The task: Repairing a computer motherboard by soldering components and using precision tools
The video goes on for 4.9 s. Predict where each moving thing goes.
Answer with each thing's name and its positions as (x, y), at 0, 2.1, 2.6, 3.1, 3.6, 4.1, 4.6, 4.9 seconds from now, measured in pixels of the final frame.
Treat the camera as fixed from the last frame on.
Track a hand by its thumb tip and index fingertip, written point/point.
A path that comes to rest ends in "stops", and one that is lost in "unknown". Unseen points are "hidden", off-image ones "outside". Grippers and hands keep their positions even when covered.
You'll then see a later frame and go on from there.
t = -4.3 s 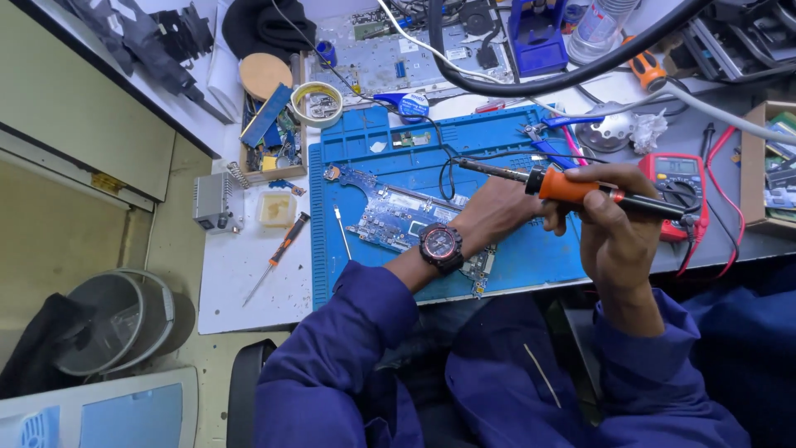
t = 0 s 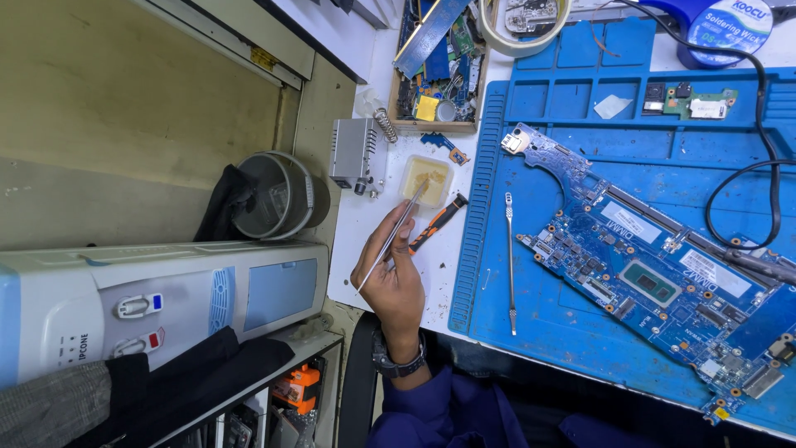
orange and black soldering iron: hidden hidden hidden outside outside outside (706, 258) (730, 245)
long thin metal tool with flat handle: (389, 238) (388, 240) (387, 241) (373, 274) (556, 355) (531, 351) stops
left hand: (401, 230)/(401, 209) (402, 231)/(400, 208) (400, 233)/(399, 213) (393, 260)/(388, 243) (578, 335)/(593, 316) (551, 334)/(564, 307) (547, 331)/(560, 313) (561, 337)/(563, 313)

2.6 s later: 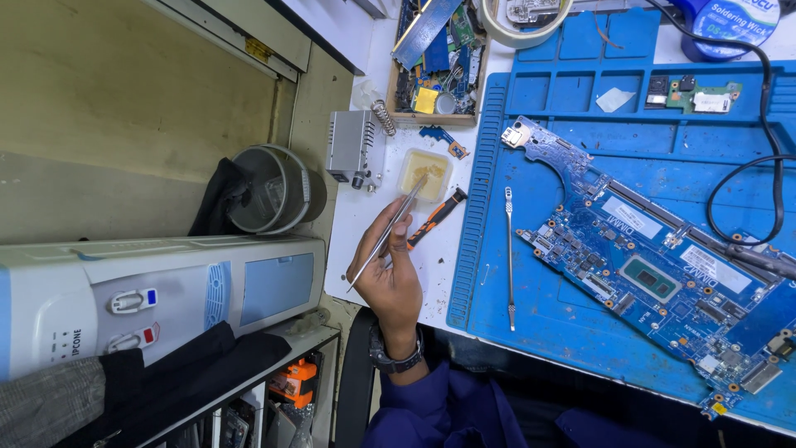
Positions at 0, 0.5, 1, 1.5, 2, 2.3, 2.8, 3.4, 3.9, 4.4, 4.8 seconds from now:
orange and black soldering iron: hidden outside outside outside (710, 252) (733, 239) (706, 243) (698, 242) stops
long thin metal tool with flat handle: (384, 235) (370, 268) (556, 351) (530, 346) (530, 347) (533, 348) (540, 340) stops
left hand: (398, 226)/(397, 206) (391, 254)/(386, 237) (577, 330)/(593, 311) (550, 329)/(564, 302) (546, 326)/(559, 308) (560, 332)/(562, 308) (563, 317)/(568, 300) (565, 314)/(570, 301) (563, 310)/(569, 301) (553, 309)/(566, 299) (553, 306)/(567, 294)

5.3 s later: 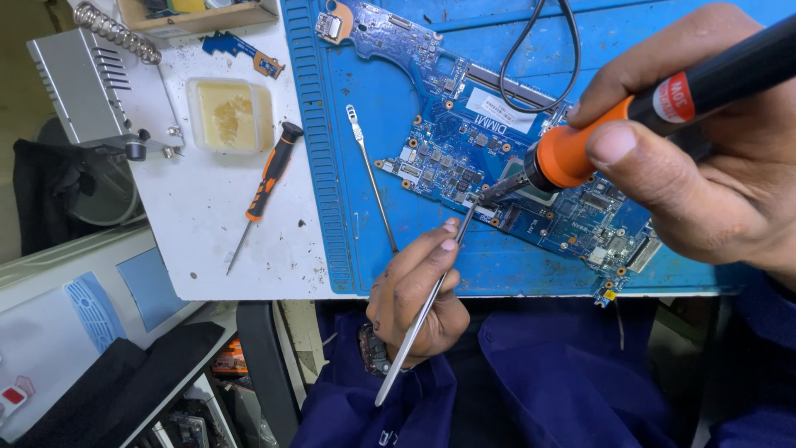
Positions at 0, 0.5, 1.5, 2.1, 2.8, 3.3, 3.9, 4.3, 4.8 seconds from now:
orange and black soldering iron: (575, 152) (577, 159) (627, 161) (627, 163) (627, 171) (604, 171) (605, 167) (600, 162) (594, 153)
left hand: (446, 262)/(448, 246) (444, 281)/(443, 253) (445, 283)/(443, 257) (448, 279)/(445, 257) (445, 278)/(446, 255) (442, 269)/(444, 252) (440, 271)/(447, 254) stops
right hand: (605, 130)/(591, 105) (611, 150)/(593, 116) (655, 163)/(631, 132) (669, 154)/(639, 127) (655, 165)/(643, 135) (626, 163)/(625, 136) (638, 154)/(631, 128) (632, 141)/(623, 120) (628, 132)/(623, 110)

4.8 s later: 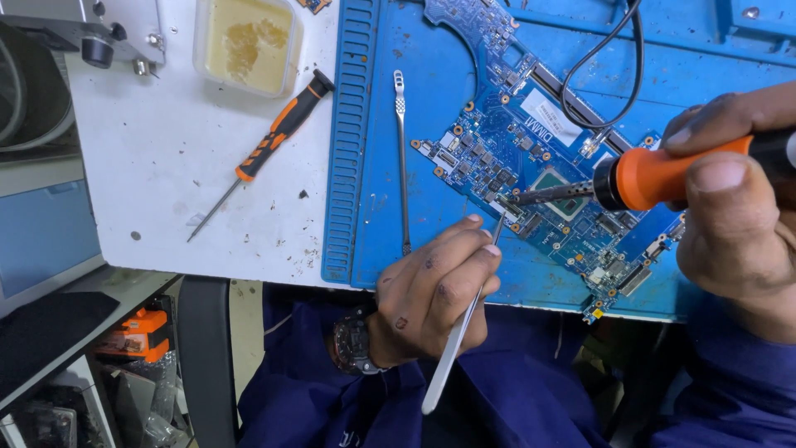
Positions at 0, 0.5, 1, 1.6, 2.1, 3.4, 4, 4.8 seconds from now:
orange and black soldering iron: (655, 177) (649, 171) (642, 170) (653, 182) (661, 193) (660, 195) (641, 189) (630, 193)
long thin metal tool with flat handle: (466, 312) (468, 313) (466, 310) (465, 311) (466, 313) (463, 310) (430, 412) (197, 191)
left hand: (493, 268)/(496, 256) (493, 270)/(494, 253) (487, 264)/(495, 255) (485, 262)/(495, 253) (488, 267)/(495, 253) (485, 266)/(495, 253) (455, 391)/(444, 320) (224, 173)/(204, 131)
right hand: (712, 163)/(684, 142) (706, 153)/(683, 137) (688, 154)/(675, 125) (702, 171)/(684, 147) (706, 181)/(688, 161) (702, 184)/(695, 162) (675, 170)/(665, 153) (645, 175)/(644, 170)

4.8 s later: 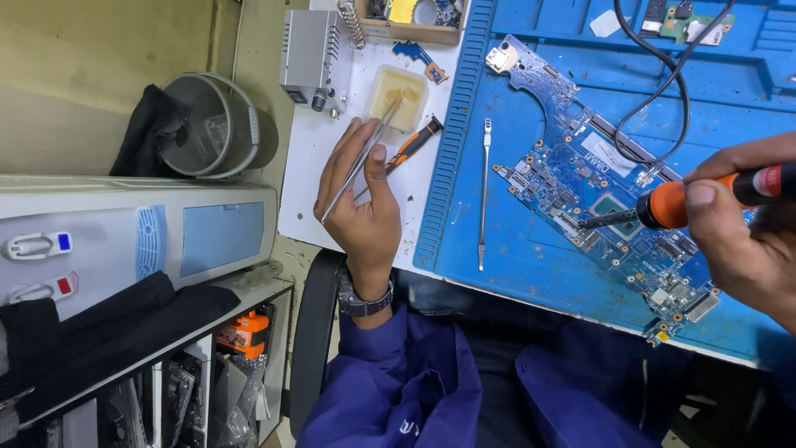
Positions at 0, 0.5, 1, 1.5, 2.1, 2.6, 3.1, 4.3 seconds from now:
orange and black soldering iron: (678, 203) (677, 206) (675, 206) (675, 206) (680, 204) (712, 198) (705, 200) (700, 204)
long thin metal tool with flat handle: (359, 161) (360, 162) (362, 159) (365, 158) (367, 192) (522, 288) (531, 283) (528, 282)
left hand: (377, 150)/(371, 128) (378, 150)/(370, 129) (377, 151)/(374, 129) (382, 150)/(375, 126) (392, 179)/(391, 154) (542, 262)/(556, 250) (551, 257)/(562, 246) (554, 258)/(561, 246)
right hand: (687, 185)/(693, 186) (686, 187)/(688, 190) (690, 194)/(697, 180) (689, 191)/(693, 183) (701, 184)/(704, 180) (753, 176)/(747, 170) (747, 176)/(735, 173) (738, 183)/(724, 178)

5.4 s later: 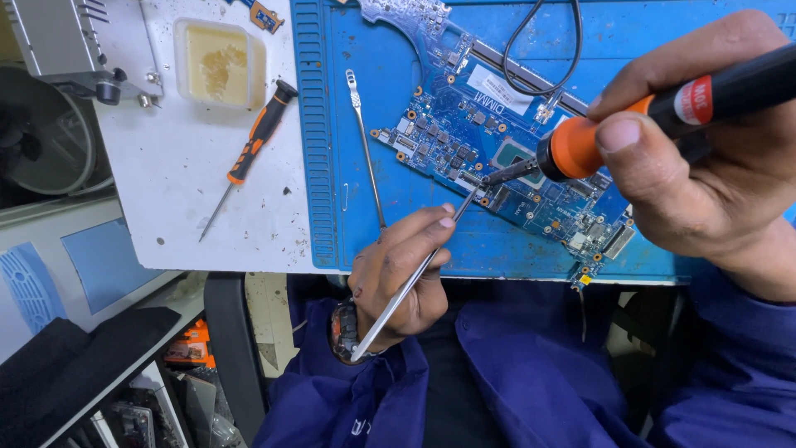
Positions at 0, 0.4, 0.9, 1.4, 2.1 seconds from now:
right hand: (617, 117)/(612, 104) (614, 106)/(609, 96) (606, 105)/(612, 95) (628, 100)/(621, 90) (616, 95)/(612, 93)

